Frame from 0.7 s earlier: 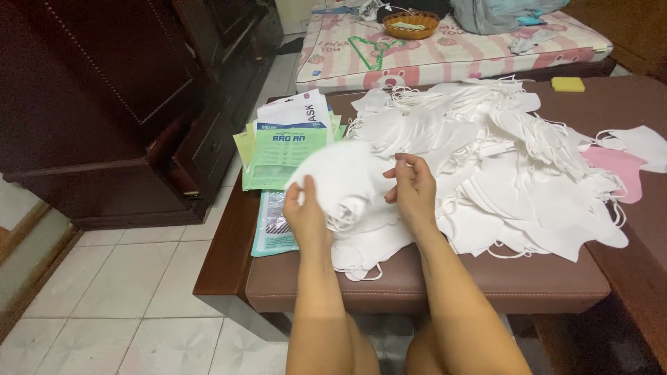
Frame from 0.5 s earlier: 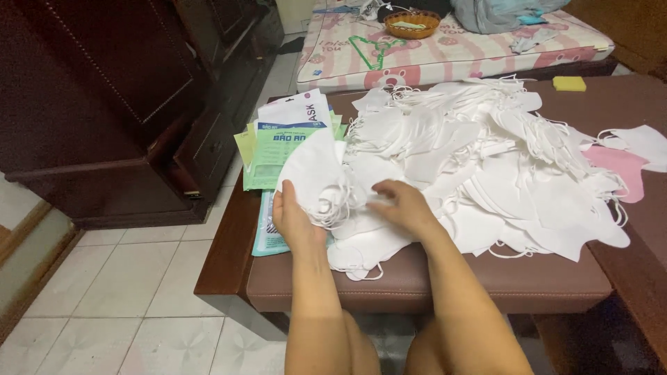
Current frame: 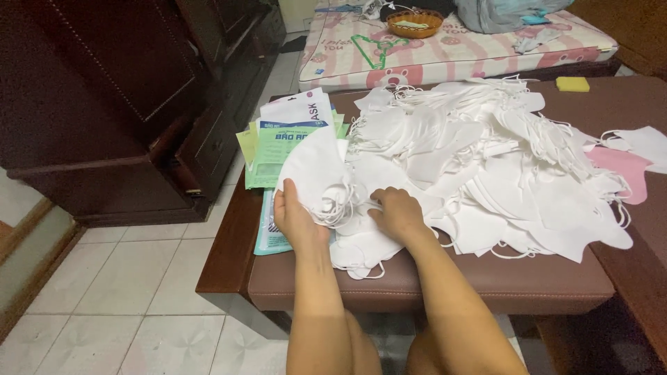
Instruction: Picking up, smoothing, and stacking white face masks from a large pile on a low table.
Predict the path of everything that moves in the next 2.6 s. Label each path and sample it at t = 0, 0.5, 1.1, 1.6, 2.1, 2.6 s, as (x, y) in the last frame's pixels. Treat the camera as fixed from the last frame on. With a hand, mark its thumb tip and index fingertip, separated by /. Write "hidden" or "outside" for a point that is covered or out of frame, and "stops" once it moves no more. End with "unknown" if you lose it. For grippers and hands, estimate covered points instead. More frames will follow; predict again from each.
stack of white face masks: (316, 177) (308, 174) (309, 174) (309, 174) (302, 174) (337, 185)
white face mask: hidden (368, 211) (368, 211) (368, 205) (390, 164) (357, 183)
left hand: (286, 175)/(291, 180) (276, 177)/(283, 180) (280, 176)/(285, 179) (278, 178)/(284, 180) (285, 177)/(285, 179) (326, 176)/(322, 179)
right hand: (375, 211)/(375, 197) (398, 172)/(398, 169) (386, 186)/(402, 164) (387, 221)/(379, 209) (419, 162)/(417, 154) (391, 171)/(385, 161)

